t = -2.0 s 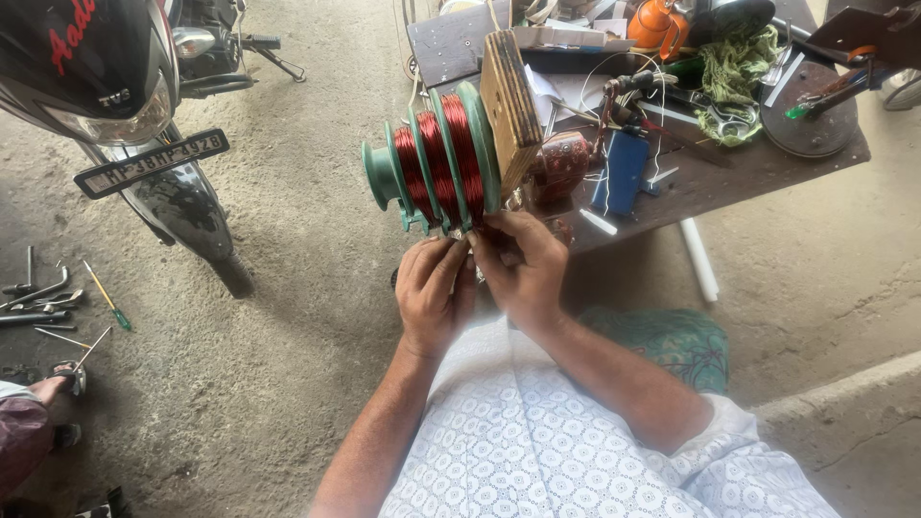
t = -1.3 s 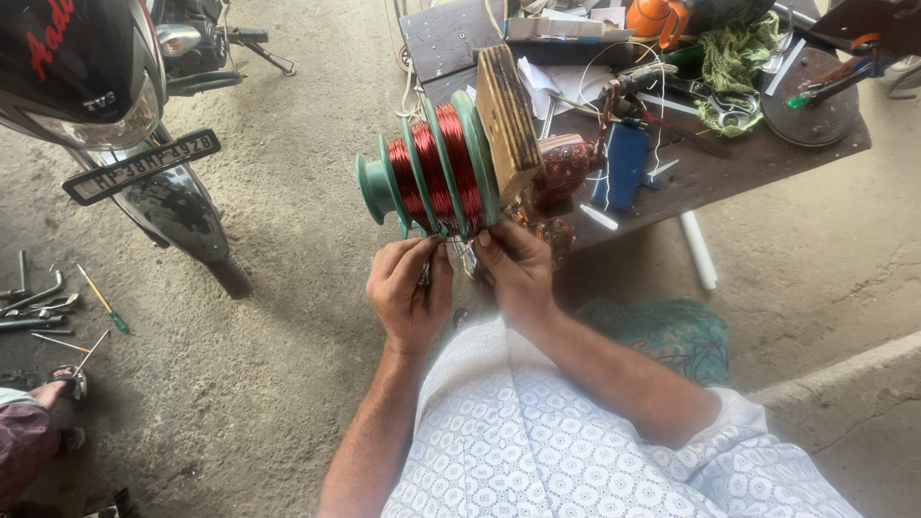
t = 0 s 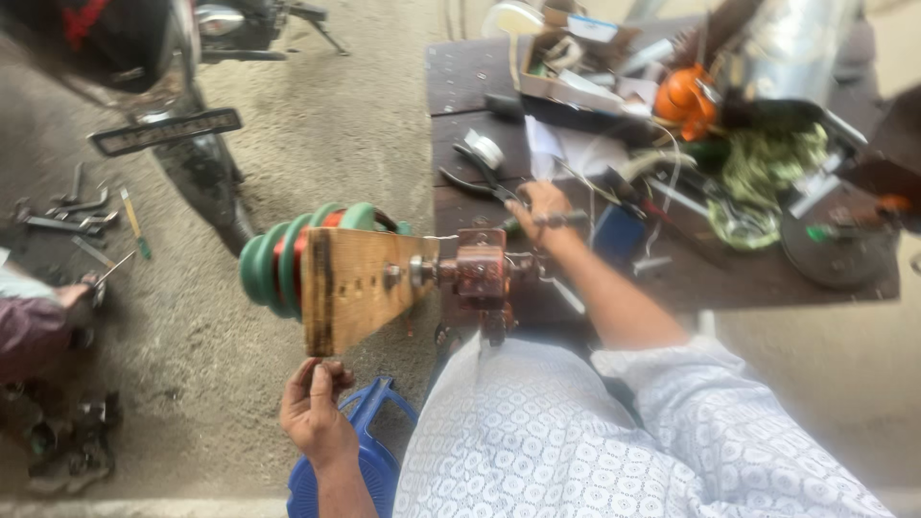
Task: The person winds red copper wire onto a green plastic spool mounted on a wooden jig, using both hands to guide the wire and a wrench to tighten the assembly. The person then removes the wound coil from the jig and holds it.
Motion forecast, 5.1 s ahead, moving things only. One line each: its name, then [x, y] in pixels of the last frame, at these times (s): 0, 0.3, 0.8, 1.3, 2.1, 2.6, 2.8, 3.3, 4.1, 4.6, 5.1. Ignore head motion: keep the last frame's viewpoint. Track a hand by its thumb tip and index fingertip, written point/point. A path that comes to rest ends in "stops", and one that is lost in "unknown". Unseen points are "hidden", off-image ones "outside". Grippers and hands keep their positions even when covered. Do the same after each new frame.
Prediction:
green spool with red wire on wooden jig: [319, 268] [319, 268] [319, 268] [319, 268] [319, 268] [319, 268] [319, 268] [319, 268] [319, 268] [300, 237] [295, 246]
dark-handled pliers: [484, 178] [480, 174] [539, 155] [610, 387] [410, 332] [395, 312] [393, 313] [417, 361] [526, 296] hidden hidden
left hand: [320, 372]/[319, 361] [325, 397]/[324, 387] [327, 374]/[330, 363] [299, 345]/[313, 334] [317, 366]/[333, 358] [317, 375]/[330, 367] [320, 366]/[333, 361] [355, 369]/[366, 365] [416, 365]/[421, 353] [356, 353]/[365, 344] [327, 354]/[340, 351]
right hand: [506, 202]/[519, 189] [494, 198]/[511, 189] [551, 180]/[553, 186] [679, 364]/[636, 348] [421, 373]/[413, 356] [411, 353]/[412, 328] [401, 347]/[416, 344] [431, 389]/[437, 386] [517, 317]/[522, 311] [344, 312]/[354, 299] [331, 301]/[337, 293]

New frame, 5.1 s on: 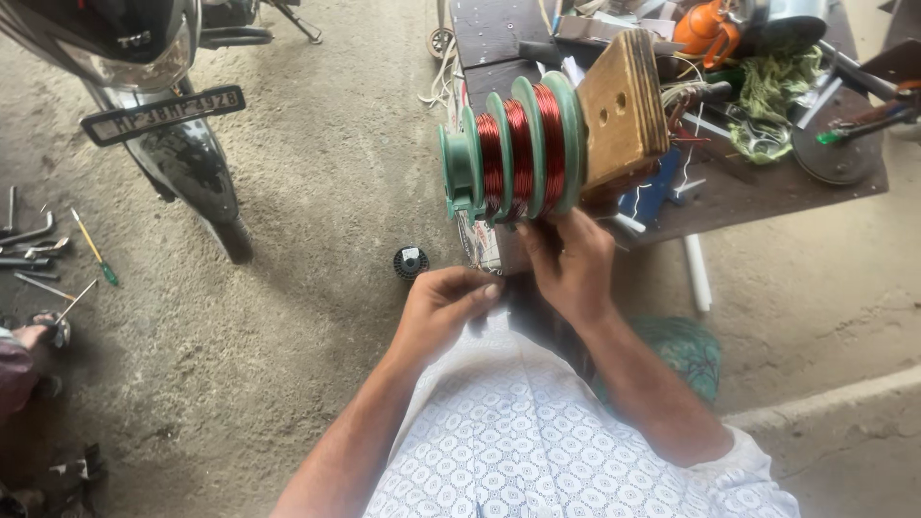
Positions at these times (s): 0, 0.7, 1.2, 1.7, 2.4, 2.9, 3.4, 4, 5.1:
left hand: [492, 294]/[498, 292] [488, 232]/[474, 199] [509, 208]/[518, 196] [511, 219]/[522, 198] [512, 212]/[512, 191] [513, 217]/[514, 191] [510, 226]/[519, 205] [528, 222]/[537, 208] [526, 235]/[533, 200]
right hand: [522, 222]/[531, 211] [539, 291]/[532, 293] [565, 286]/[564, 281] [546, 273]/[555, 269] [537, 236]/[534, 222] [528, 235]/[535, 226] [544, 235]/[545, 219] [551, 232]/[544, 225] [545, 243]/[546, 232]

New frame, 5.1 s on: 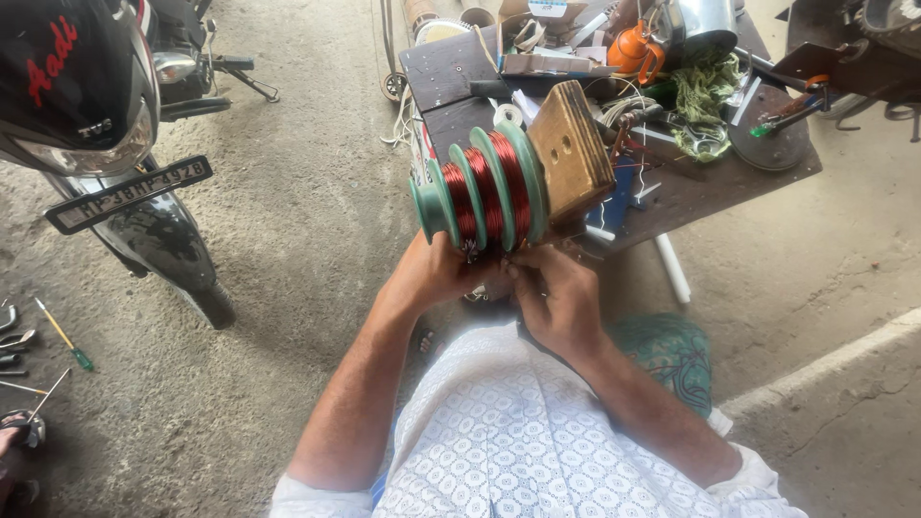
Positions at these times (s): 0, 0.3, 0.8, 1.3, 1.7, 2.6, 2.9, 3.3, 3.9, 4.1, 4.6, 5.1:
dark-handled pliers: hidden hidden hidden hidden [601, 234] [650, 272] [558, 281] [536, 271] [548, 265] [555, 271] [618, 258] [588, 232]
left hand: [497, 262]/[497, 228] [486, 265]/[494, 233] [487, 245]/[490, 233] [499, 253]/[501, 231] [479, 295]/[456, 283] [517, 293]/[499, 281] [508, 300]/[499, 291] [504, 303]/[495, 292] [521, 289]/[521, 286] [441, 280]/[439, 280] [499, 326]/[499, 323] [545, 320]/[535, 314]
right hand: [515, 267]/[515, 257] [523, 260]/[521, 245] [504, 274]/[501, 272] [576, 285]/[577, 268] [597, 252]/[607, 235] [665, 288]/[636, 281] [582, 304]/[560, 299] [564, 286]/[544, 278] [553, 281]/[548, 275] [561, 295]/[549, 289] [625, 283]/[622, 284] [601, 244]/[602, 234]

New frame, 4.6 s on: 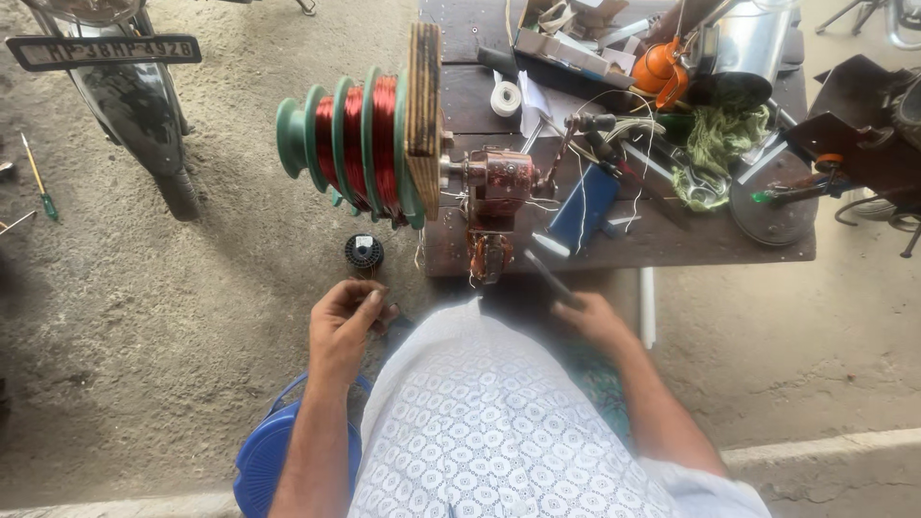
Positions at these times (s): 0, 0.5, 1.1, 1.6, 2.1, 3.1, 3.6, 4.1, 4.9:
dark-handled pliers: [551, 281] [536, 244] [528, 245] [528, 245] [528, 245] [528, 245] [528, 245] [528, 245] hidden
small white sleeve: [550, 246] [550, 246] [563, 231] [571, 224] [576, 228] [555, 67] hidden hidden hidden
thin piece of tie wire: hidden hidden hidden hidden hidden hidden outside [474, 85] [327, 299]
left hand: [376, 295]/[379, 293] [424, 306]/[418, 297] [450, 320]/[446, 314] [445, 327]/[442, 323] [447, 328]/[442, 321] [386, 365]/[382, 358] [390, 356]/[388, 351] [377, 340]/[378, 326] [319, 302]/[330, 297]
right hand: [555, 310]/[554, 311] [551, 263]/[556, 254] [572, 233]/[572, 230] [573, 236]/[563, 227] [557, 219]/[560, 207] [537, 108]/[544, 78] outside [599, 115]/[589, 112] [325, 318]/[322, 307]

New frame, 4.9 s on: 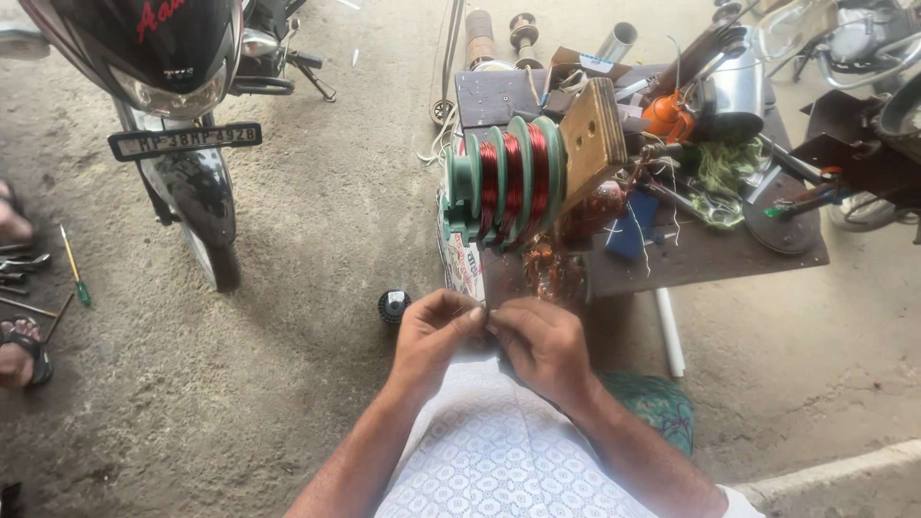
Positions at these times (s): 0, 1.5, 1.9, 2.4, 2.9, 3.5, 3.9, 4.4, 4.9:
green spool with red wire on wooden jig: [518, 178] [528, 166] [531, 166] [528, 169] [534, 171] [532, 171] [532, 173] [542, 181] [542, 183]
thin piece of tie wire: [486, 311] [515, 242] [513, 242] [504, 234] [504, 234] [503, 234] [504, 232] [503, 239] [498, 241]
left hand: [474, 316]/[477, 313] [489, 212]/[497, 192] [484, 202]/[499, 203] [483, 206]/[498, 213] [484, 231]/[494, 220] [505, 235]/[496, 224] [499, 240]/[505, 220] [494, 242]/[509, 231] [499, 244]/[511, 226]
right hand: [492, 326]/[495, 315] [522, 249]/[533, 246] [516, 248]/[525, 249] [511, 238]/[517, 234] [512, 233]/[520, 232] [507, 238]/[512, 229] [508, 240]/[515, 229] [509, 240]/[513, 235] [503, 244]/[509, 239]

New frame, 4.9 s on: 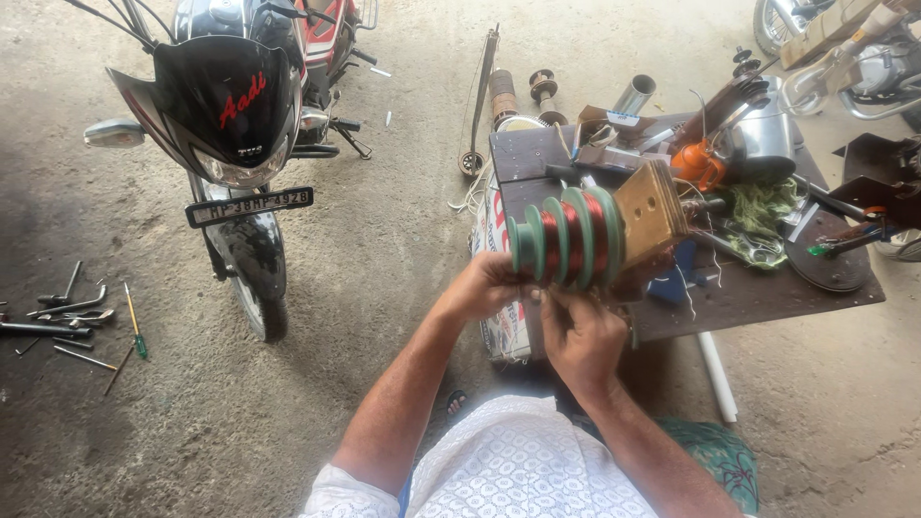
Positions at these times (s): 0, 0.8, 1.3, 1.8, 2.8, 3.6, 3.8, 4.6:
green spool with red wire on wooden jig: [578, 236] [572, 223] [569, 222] [563, 225] [547, 246] [573, 266] stops
thin piece of tie wire: [538, 291] [543, 280] [562, 289] [606, 287] [661, 168] [551, 146] [564, 126] [569, 203]
left hand: [538, 293]/[549, 275] [541, 284]/[535, 270] [536, 276]/[535, 272] [539, 280]/[536, 268] [548, 291]/[535, 272] [536, 204]/[544, 207] [572, 199]/[580, 194] [552, 210]/[552, 206]
right hand: [546, 295]/[552, 290] [539, 320]/[544, 279] [589, 315]/[582, 302] [624, 299]/[623, 287] [664, 178]/[664, 178] [549, 99]/[548, 110] [552, 88]/[551, 99] [595, 239]/[576, 218]

